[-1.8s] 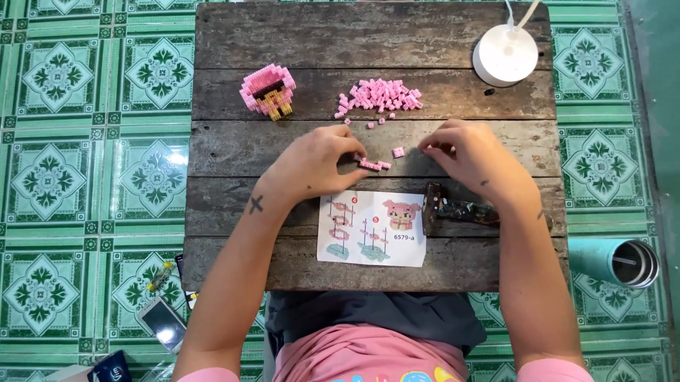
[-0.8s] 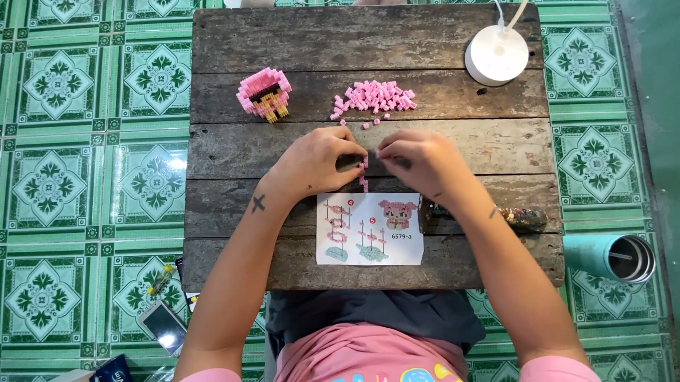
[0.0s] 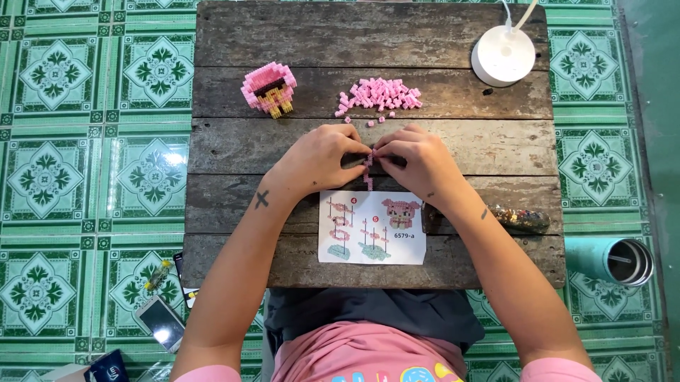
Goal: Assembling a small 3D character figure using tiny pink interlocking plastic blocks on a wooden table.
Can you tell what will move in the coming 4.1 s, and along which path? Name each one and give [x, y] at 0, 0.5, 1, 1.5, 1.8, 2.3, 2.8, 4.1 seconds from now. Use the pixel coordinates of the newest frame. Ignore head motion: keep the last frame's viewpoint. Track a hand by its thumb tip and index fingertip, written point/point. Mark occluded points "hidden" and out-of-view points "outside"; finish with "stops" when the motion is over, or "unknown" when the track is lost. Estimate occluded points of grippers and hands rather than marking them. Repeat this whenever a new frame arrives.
right hand: [381, 160]/[379, 156] [381, 159]/[378, 155] [381, 160]/[378, 155] [379, 157]/[379, 155] [378, 155]/[379, 155] [381, 163]/[381, 157] [379, 159]/[380, 157] [411, 148]/[400, 138]

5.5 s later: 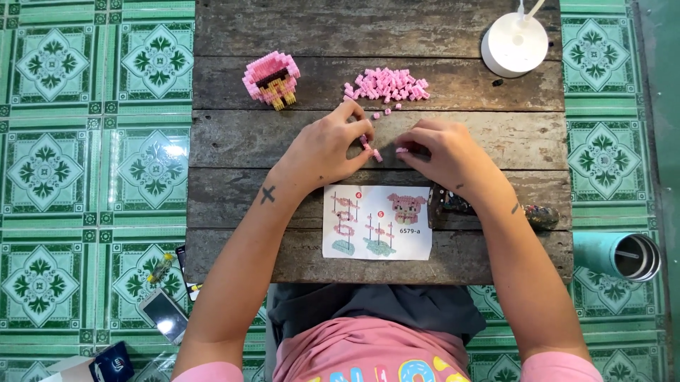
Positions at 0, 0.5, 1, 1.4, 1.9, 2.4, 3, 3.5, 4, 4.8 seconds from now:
pink block assembly: [368, 145] [367, 145] [366, 147] [364, 145] [366, 146] [365, 147] [364, 147] [359, 159] [352, 197] [348, 226]
square pink block: [401, 151] [397, 152] [396, 156] [389, 158] [381, 161] [377, 160] [375, 160] hidden hidden hidden
left hand: [367, 153]/[367, 142] [367, 154]/[365, 149] [370, 154]/[362, 149] [369, 154]/[364, 150] [367, 156]/[365, 151] [367, 157]/[365, 152] [367, 158]/[365, 151] [363, 169]/[361, 142] [352, 206]/[345, 178] [349, 241]/[345, 217]
right hand: [402, 157]/[402, 144] [398, 160]/[402, 152] [404, 163]/[398, 160] [391, 165]/[390, 161] [387, 166]/[384, 164] [385, 165]/[381, 162] [386, 169]/[383, 165] [397, 101]/[393, 102] [406, 136]/[399, 136] [358, 210]/[357, 208]

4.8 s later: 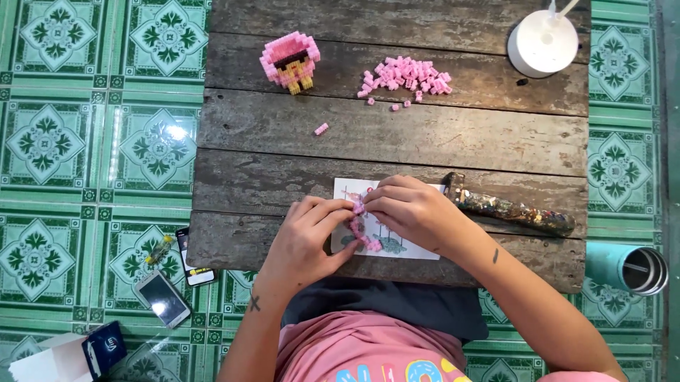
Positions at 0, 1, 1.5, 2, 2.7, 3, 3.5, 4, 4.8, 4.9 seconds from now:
pink block assembly: [358, 227] [358, 237] [360, 244] [360, 239] [354, 235] [353, 235] [350, 230] [354, 213] [361, 205] [361, 206]
left hand: [358, 242]/[356, 217] [363, 245]/[359, 216] [364, 257]/[351, 237] [368, 250]/[343, 241] [360, 244]/[348, 232] [360, 245]/[348, 232] [362, 248]/[348, 233] [357, 220]/[342, 199] [355, 211]/[349, 193] [357, 210]/[350, 194]
right hand: [370, 210]/[369, 209] [375, 192]/[374, 193] [362, 96]/[365, 94] [395, 210]/[393, 208] [357, 227]/[354, 223] [356, 227]/[354, 223] [352, 228]/[355, 230] [373, 89]/[376, 89] [380, 154]/[372, 150] [389, 175]/[378, 168]

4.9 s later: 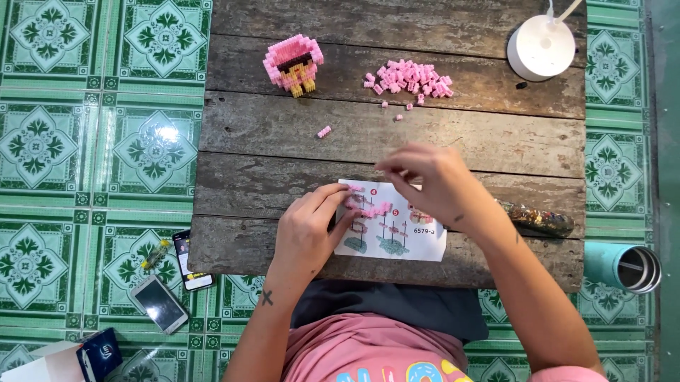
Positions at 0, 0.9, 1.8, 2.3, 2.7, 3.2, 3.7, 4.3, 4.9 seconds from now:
left hand: [358, 210]/[352, 194] [361, 216]/[355, 199] [363, 215]/[356, 199] [357, 206]/[357, 197] [357, 206]/[368, 189] [356, 207]/[366, 189] [359, 206]/[367, 191] [353, 209]/[362, 188] [358, 208]/[367, 190]
right hand: [391, 175]/[379, 168] [374, 192]/[372, 190] [391, 150]/[391, 150] [399, 149]/[394, 146] [401, 191]/[397, 187] [382, 195]/[382, 195] [380, 199]/[385, 199] [384, 85]/[389, 81] [396, 189]/[395, 185]

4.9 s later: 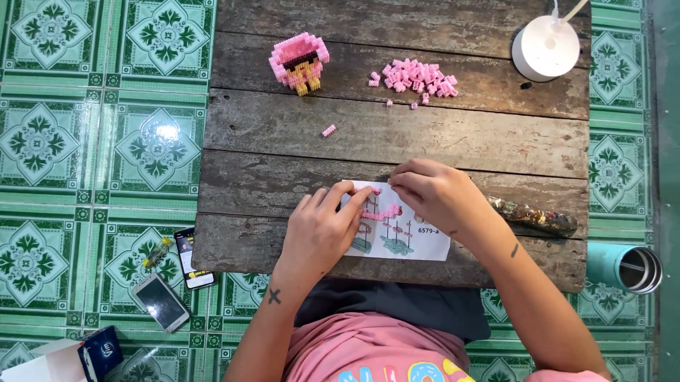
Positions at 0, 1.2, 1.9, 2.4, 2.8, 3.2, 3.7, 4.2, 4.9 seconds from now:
right hand: [398, 187]/[397, 183] [385, 197]/[391, 199] [373, 80]/[381, 79] [407, 175]/[411, 172] [412, 189]/[414, 187] [392, 202]/[394, 203] [389, 200]/[392, 200] [392, 199]/[394, 202] [393, 196]/[393, 191]

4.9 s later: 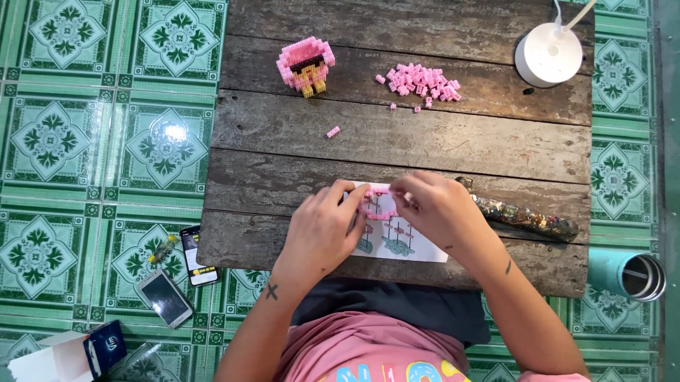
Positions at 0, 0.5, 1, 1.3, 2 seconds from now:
left hand: [364, 211]/[368, 188] [380, 197]/[381, 189] [388, 205]/[395, 195] stops
right hand: [396, 197]/[396, 192] [403, 210]/[407, 203] stops

